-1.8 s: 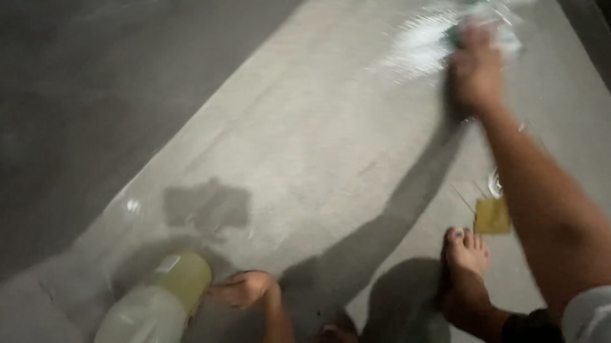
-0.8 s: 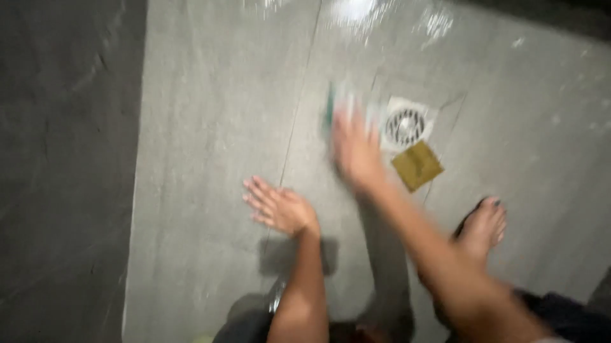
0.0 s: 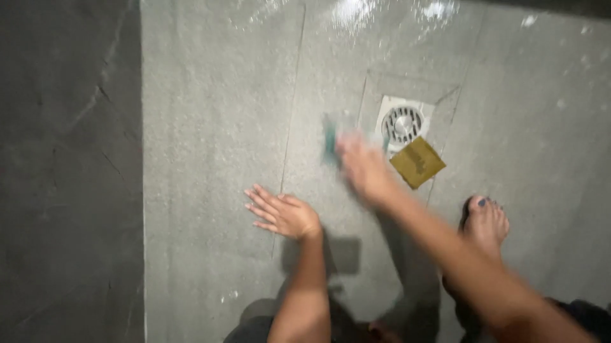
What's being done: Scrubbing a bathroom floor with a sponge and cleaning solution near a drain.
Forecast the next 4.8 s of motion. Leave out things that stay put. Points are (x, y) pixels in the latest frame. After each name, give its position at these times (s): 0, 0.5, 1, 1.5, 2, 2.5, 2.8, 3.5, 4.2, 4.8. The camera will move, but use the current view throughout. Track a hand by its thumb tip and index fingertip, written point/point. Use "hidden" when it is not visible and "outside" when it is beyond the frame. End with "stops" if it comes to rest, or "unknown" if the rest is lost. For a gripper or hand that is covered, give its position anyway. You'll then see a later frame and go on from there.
green scouring pad: (344, 141) (345, 217) stops
yellow square sponge pad: (417, 162) (417, 162) (431, 136) hidden hidden hidden hidden hidden hidden hidden
round slotted metal drain cover: (402, 125) (402, 125) (402, 125) (402, 125) (397, 132) (429, 134) (436, 127) (439, 93) hidden hidden
right hand: (343, 169)/(338, 144) (351, 228)/(350, 195) (440, 134)/(455, 114) (443, 88)/(431, 86) (392, 113)/(383, 109) (440, 141)/(440, 124) (454, 117)/(452, 106) (470, 72)/(464, 67) (399, 141)/(404, 124) (401, 136)/(409, 114)

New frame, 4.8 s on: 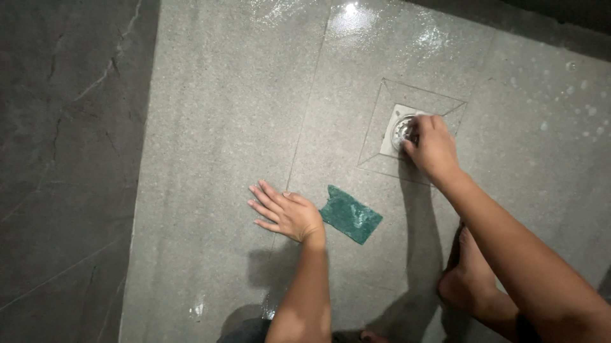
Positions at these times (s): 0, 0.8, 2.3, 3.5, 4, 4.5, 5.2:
green scouring pad: (351, 215) (351, 215) (351, 215) (561, 160) (432, 121) outside outside
perforated metal drain strainer: (406, 132) (405, 134) (416, 164) hidden hidden hidden hidden
left hand: (287, 194)/(260, 182) (286, 195)/(258, 182) (287, 196)/(259, 184) (281, 192)/(255, 180) (280, 196)/(255, 184) (276, 196)/(250, 186) (286, 83)/(263, 68)
right hand: (406, 141)/(415, 120) (416, 143)/(414, 134) (429, 160)/(432, 161) (522, 157)/(547, 143) (442, 135)/(413, 127) (607, 131)/outside outside

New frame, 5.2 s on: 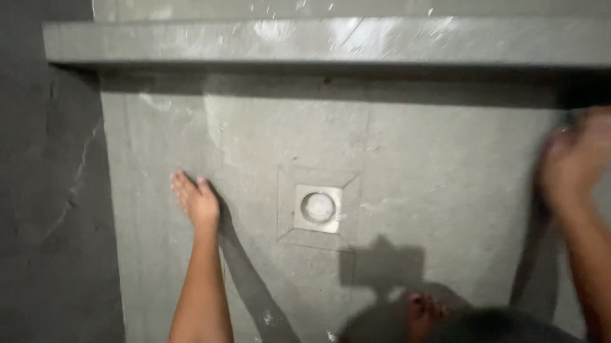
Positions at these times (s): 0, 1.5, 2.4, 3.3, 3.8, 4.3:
green scouring pad: (571, 124) (313, 108) (319, 181) (378, 263) (485, 154) (348, 197)
left hand: (206, 178)/(185, 170) (254, 104)/(232, 88) (310, 213)/(298, 187) (274, 245)/(252, 229) (260, 231)/(237, 218) (318, 212)/(295, 194)
right hand: (538, 140)/(537, 134) (336, 113)/(310, 101) (327, 188)/(310, 184) (385, 260)/(365, 259) (487, 180)/(476, 156) (388, 199)/(363, 183)

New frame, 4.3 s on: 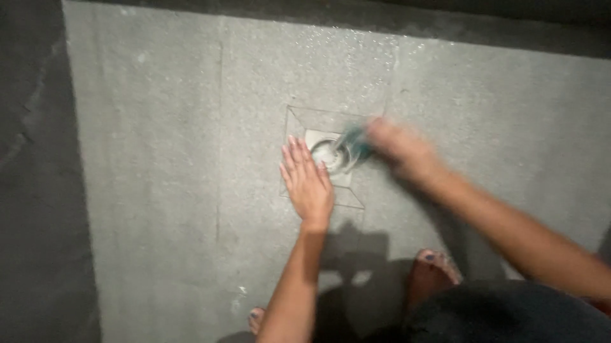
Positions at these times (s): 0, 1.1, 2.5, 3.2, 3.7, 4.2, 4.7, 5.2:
green scouring pad: (361, 141) (383, 121) (467, 167) (488, 160) stops
plastic jug of cleaning solution: outside outside (172, 267) (407, 182) (400, 186) (479, 184) (425, 183) (285, 203)
left hand: (324, 160)/(300, 139) (248, 295)/(248, 287) (177, 236)/(172, 218) (414, 176)/(398, 133) (395, 214)/(369, 155) (483, 206)/(444, 132) (442, 201)/(393, 141) (296, 224)/(258, 206)
right hand: (402, 147)/(377, 128) (400, 127)/(386, 120) (463, 152)/(475, 148) (434, 170)/(410, 162) (427, 203)/(407, 181) (480, 212)/(433, 186) (441, 202)/(404, 187) (308, 216)/(294, 208)

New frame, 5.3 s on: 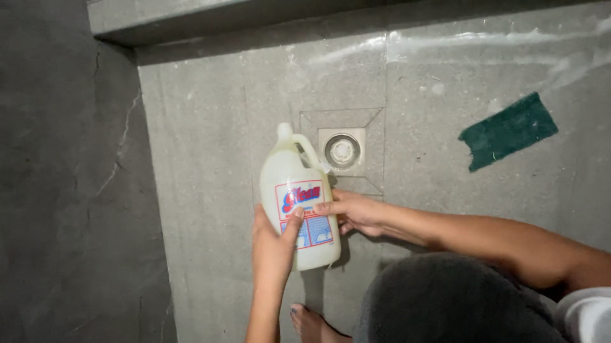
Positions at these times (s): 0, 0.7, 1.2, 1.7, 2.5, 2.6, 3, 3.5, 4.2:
green scouring pad: (508, 131) (508, 131) (508, 131) (508, 131) (442, 71) (387, 72) (411, 36) (379, 55) (395, 87)
plastic jug of cleaning solution: (300, 200) (467, 170) (385, 132) (225, 212) (214, 195) stops
left hand: (302, 212)/(274, 205) (474, 182)/(420, 130) (390, 187)/(345, 126) (262, 226)/(221, 216) (291, 136)/(274, 122) (296, 119)/(274, 103) (297, 102)/(273, 84) (301, 93)/(277, 76) (301, 96)/(276, 79)
right hand: (317, 205)/(310, 203) (479, 191)/(455, 179) (397, 179)/(420, 125) (272, 219)/(255, 180) (433, 83)/(439, 50) (376, 92)/(365, 63) (398, 54)/(394, 40) (380, 54)/(374, 44) (406, 96)/(392, 79)

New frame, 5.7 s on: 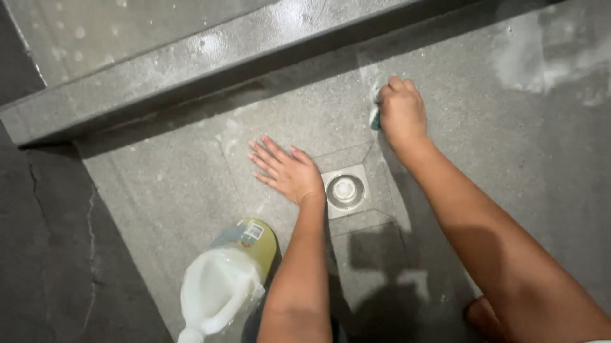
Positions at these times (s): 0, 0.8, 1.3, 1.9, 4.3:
green scouring pad: (379, 112) (376, 75) (398, 169) (434, 246) (524, 169)
right hand: (384, 111)/(384, 109) (383, 63)/(382, 62) (401, 163)/(395, 152) (425, 243)/(419, 232) (495, 186)/(515, 171)

